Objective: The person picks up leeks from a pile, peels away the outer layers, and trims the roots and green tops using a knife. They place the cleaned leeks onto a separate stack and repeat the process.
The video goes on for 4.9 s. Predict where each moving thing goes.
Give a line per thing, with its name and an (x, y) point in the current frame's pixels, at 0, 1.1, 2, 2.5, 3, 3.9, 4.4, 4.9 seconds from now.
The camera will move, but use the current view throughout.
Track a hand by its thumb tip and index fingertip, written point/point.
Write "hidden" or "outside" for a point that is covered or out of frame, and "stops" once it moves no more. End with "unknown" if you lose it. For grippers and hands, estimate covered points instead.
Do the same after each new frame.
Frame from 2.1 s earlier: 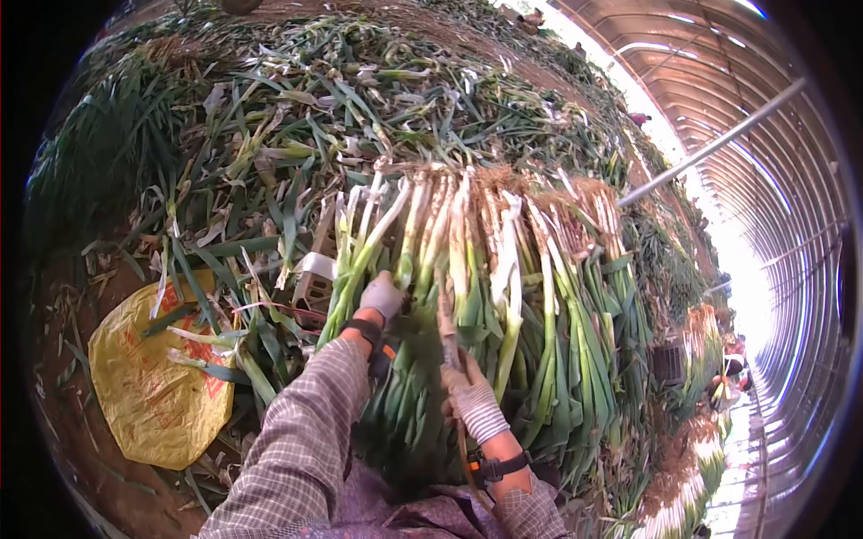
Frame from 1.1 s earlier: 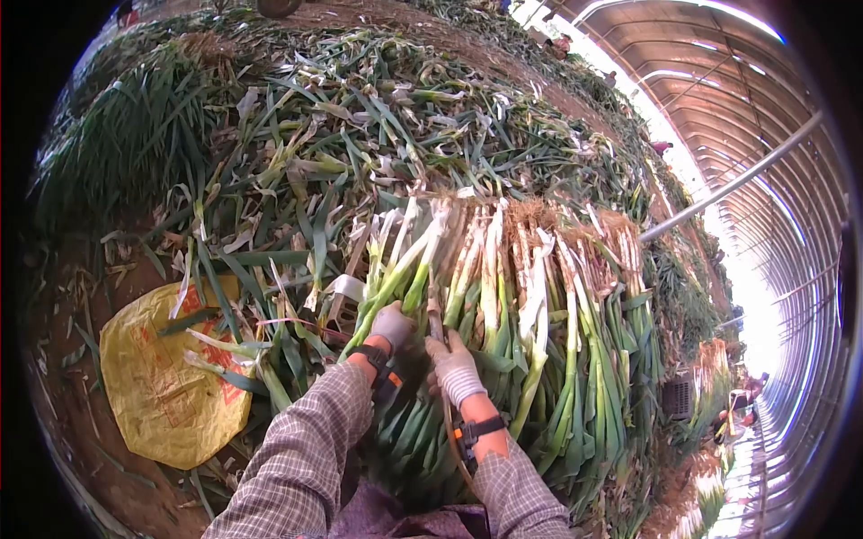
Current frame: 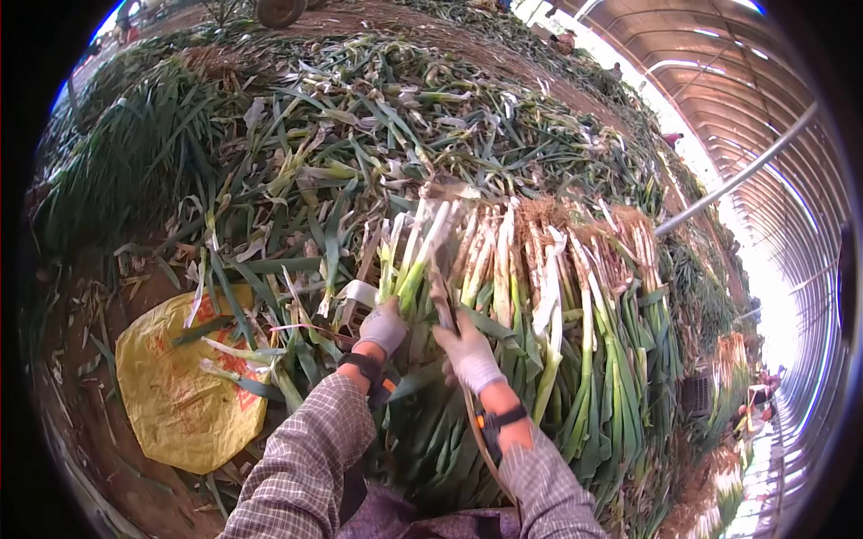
cloth-wrapped peeling tool with hose: (441, 299) (479, 338) (481, 372) (454, 392) (468, 306) (450, 397) (475, 390) (476, 400)
leek: hidden (450, 288) (446, 320) (434, 314) (436, 306) (429, 320) (436, 323) (430, 313)
left hand: (401, 322)/(398, 305) (430, 324)/(435, 319) (447, 361)/(433, 327) (437, 351)/(427, 320) (433, 351)/(425, 331) (432, 356)/(422, 332) (427, 357)/(422, 335) (409, 351)/(406, 332)
right hand: (436, 331)/(448, 316) (479, 371)/(489, 352) (471, 415)/(487, 385) (457, 428)/(471, 395) (463, 332)/(475, 317) (451, 447)/(467, 413) (465, 437)/(485, 407) (471, 447)/(489, 413)

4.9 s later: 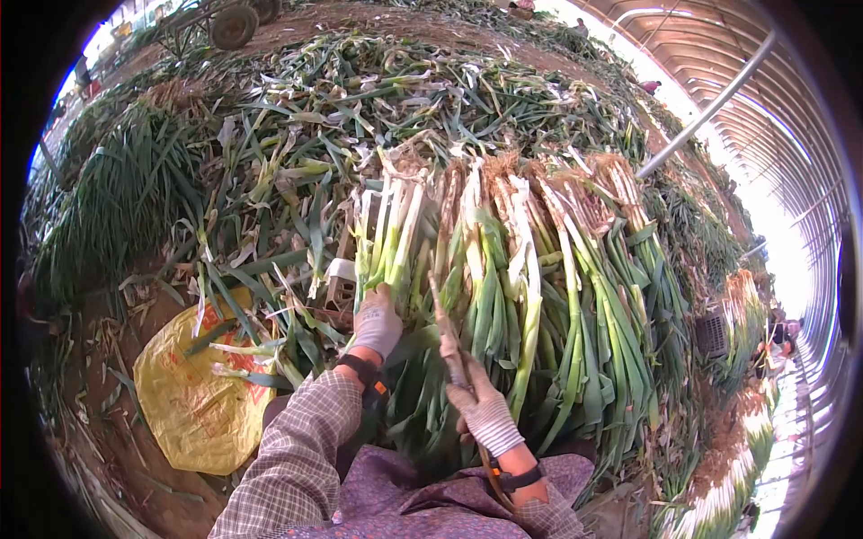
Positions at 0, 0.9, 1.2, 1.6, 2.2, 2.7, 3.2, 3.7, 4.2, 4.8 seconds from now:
cloth-wrapped peeling tool with hose: (449, 345) (427, 343) (422, 272) (461, 320) (523, 357) (509, 387) (513, 379) (431, 402) (427, 342) (436, 274)
leek: (396, 269) (382, 259) (382, 259) hidden hidden hidden hidden hidden hidden hidden
leek: (421, 272) (405, 281) (398, 273) (384, 250) (378, 261) (378, 261) hidden hidden hidden hidden
leek: hidden hidden hidden hidden (439, 258) (437, 276) (363, 213) (403, 302) (406, 300) (405, 284)
left hand: (388, 312)/(383, 295) (411, 312)/(406, 290) (401, 313)/(392, 282) (380, 296)/(379, 272) (442, 283)/(428, 279) (438, 303)/(430, 297) (377, 236)/(384, 231) (386, 298)/(413, 313) (403, 354)/(416, 337) (412, 335)/(402, 306)
right hand: (450, 392)/(466, 357) (425, 386)/(446, 351) (414, 295)/(429, 277) (458, 357)/(468, 333) (522, 410)/(526, 383) (509, 445)/(513, 414) (509, 442)/(514, 406) (439, 447)/(452, 410) (427, 377)/(440, 351) (433, 299)/(447, 283)

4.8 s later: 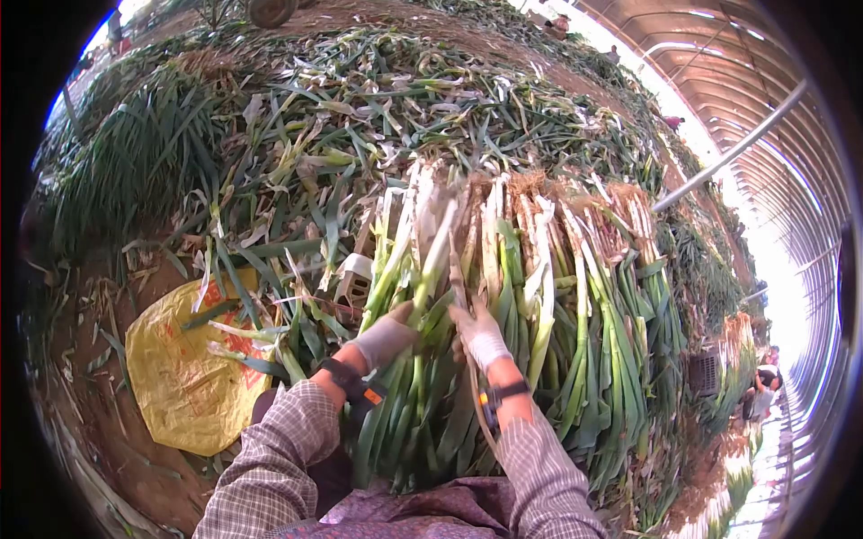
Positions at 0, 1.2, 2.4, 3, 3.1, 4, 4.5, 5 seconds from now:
cloth-wrapped peeling tool with hose: (457, 283) (457, 402) (444, 266) (490, 357) (468, 363) (465, 385) (453, 383) (468, 313)
leek: (425, 290) (407, 271) hidden hidden hidden hidden hidden hidden
pair of leeks: hidden (447, 311) (436, 306) (425, 259) (400, 238) (379, 278) stops
leek: hidden hidden hidden (458, 278) (458, 278) (445, 298) (431, 302) (435, 288)
left hand: (426, 341)/(417, 310) (412, 281)/(428, 303) (439, 316)/(434, 299) (429, 302)/(430, 250) (404, 275)/(407, 225) (435, 320)/(428, 322) (421, 306)/(427, 314) (438, 326)/(424, 303)
right hand: (452, 308)/(466, 294) (459, 450)/(476, 413) (438, 285)/(452, 278) (484, 396)/(495, 371) (468, 400)/(482, 373) (464, 434)/(475, 403) (445, 426)/(464, 397) (457, 350)/(466, 336)

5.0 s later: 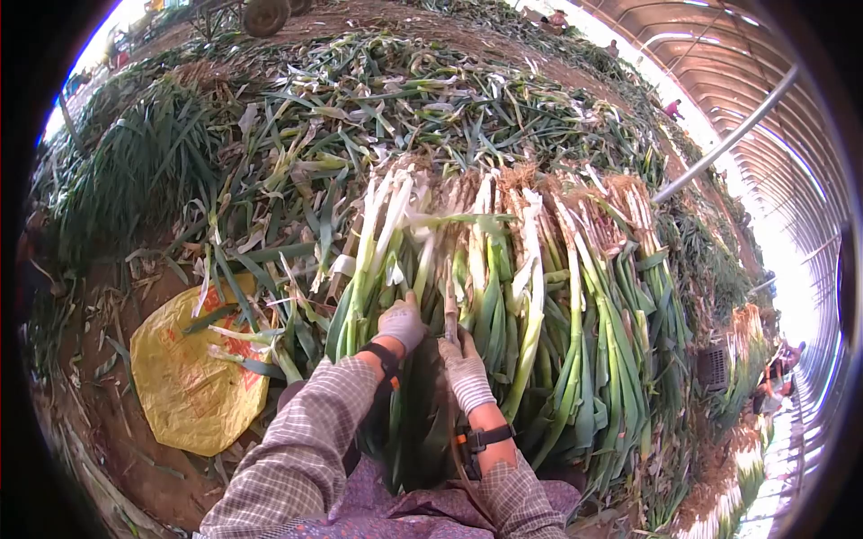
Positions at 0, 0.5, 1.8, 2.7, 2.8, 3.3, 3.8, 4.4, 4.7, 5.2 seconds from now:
cloth-wrapped peeling tool with hose: (450, 310) (448, 282) (414, 265) (503, 355) (504, 361) (507, 377) (555, 400) (433, 406) (436, 393) (438, 355)
leek: (418, 286) (420, 291) (380, 290) (403, 270) (403, 270) (403, 270) hidden hidden hidden hidden
long-leaved leek: hidden hidden hidden (443, 281) (443, 281) (450, 249) (465, 22) (407, 341) (406, 342) (416, 332)
left hand: (424, 324)/(410, 301) (427, 324)/(413, 293) (384, 328)/(386, 311) (428, 286)/(435, 272) (428, 285)/(429, 273) (455, 274)/(450, 263) (501, 5)/(500, 40) (406, 364)/(412, 359) (415, 355)/(414, 343) (418, 355)/(402, 334)
right hand: (438, 347)/(450, 333) (439, 309)/(449, 301) (409, 280)/(418, 276) (495, 398)/(499, 378) (498, 407)/(500, 388) (501, 425)/(501, 408) (538, 451)/(533, 428) (436, 441)/(450, 413) (433, 421)/(445, 398) (435, 387)/(448, 370)

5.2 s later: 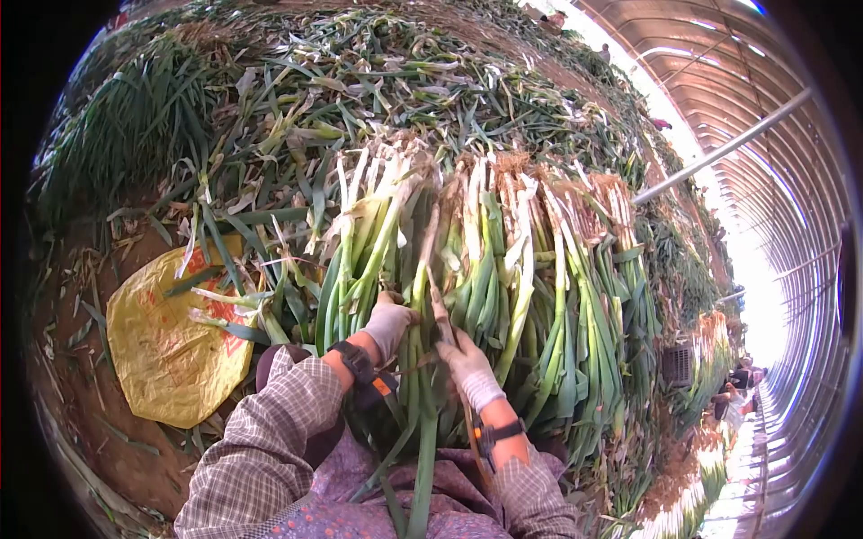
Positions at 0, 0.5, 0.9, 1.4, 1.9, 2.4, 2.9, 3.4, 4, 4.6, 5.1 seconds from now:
cloth-wrapped peeling tool with hose: (441, 315) (450, 244) (442, 372) (448, 376) (436, 378) (443, 379) (439, 263) (543, 327) (577, 361) (593, 377) (618, 409)
long-leaved leek: (418, 294) (424, 290) (424, 296) (419, 299) (417, 307) (414, 300) (411, 284) (383, 228) (373, 229) hidden hidden
small bunch of leeks: hidden hidden hidden hidden hidden hidden hidden (456, 243) (446, 232) (503, 211) (811, 142)
left hand: (419, 316)/(402, 297) (428, 312)/(421, 293) (404, 274)/(419, 293) (393, 272)/(400, 284) (395, 268)/(402, 283) (398, 268)/(407, 282) (420, 285)/(418, 282) (397, 256)/(384, 229) (446, 234)/(437, 230) (504, 208)/(489, 201) unknown
right hand: (440, 345)/(448, 331) (443, 255)/(452, 256) (444, 405)/(456, 375) (449, 417)/(458, 393) (440, 420)/(451, 395) (442, 422)/(454, 394) (435, 282)/(440, 280) (537, 361)/(534, 352) (571, 399)/(554, 390) (583, 418)/(575, 398) (606, 439)/(594, 421)

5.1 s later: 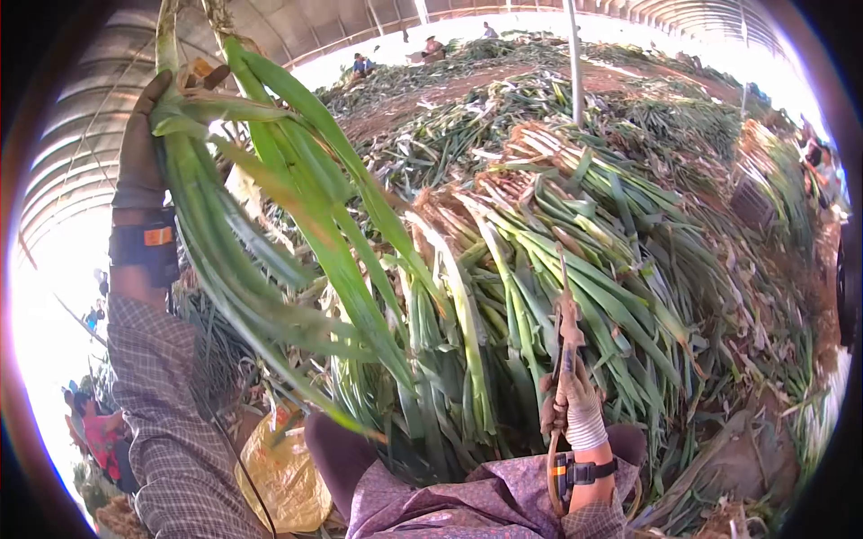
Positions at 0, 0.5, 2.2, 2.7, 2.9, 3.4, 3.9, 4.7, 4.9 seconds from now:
cloth-wrapped peeling tool with hose: (569, 326) (598, 331) (564, 344) (558, 353) (548, 347) (558, 352) (565, 384) (385, 383) (392, 360)
small bunch of leeks: (213, 101) (363, 274) (383, 342) hidden hidden hidden (329, 331) (372, 339) (370, 338)
left hand: (170, 83)/(197, 72) (357, 241)/(377, 256) (393, 354)/(391, 350) (392, 350)/(386, 357) (397, 351)/(392, 358) (387, 326)/(397, 329) (317, 349)/(336, 344) (380, 362)/(373, 353) (379, 360)/(368, 348)
right hand: (566, 369)/(559, 357) (592, 381)/(588, 360) (563, 390)/(557, 379) (558, 391)/(556, 369) (548, 390)/(549, 368) (557, 387)/(550, 371) (558, 403)/(552, 393) (390, 402)/(400, 379) (392, 393)/(409, 375)

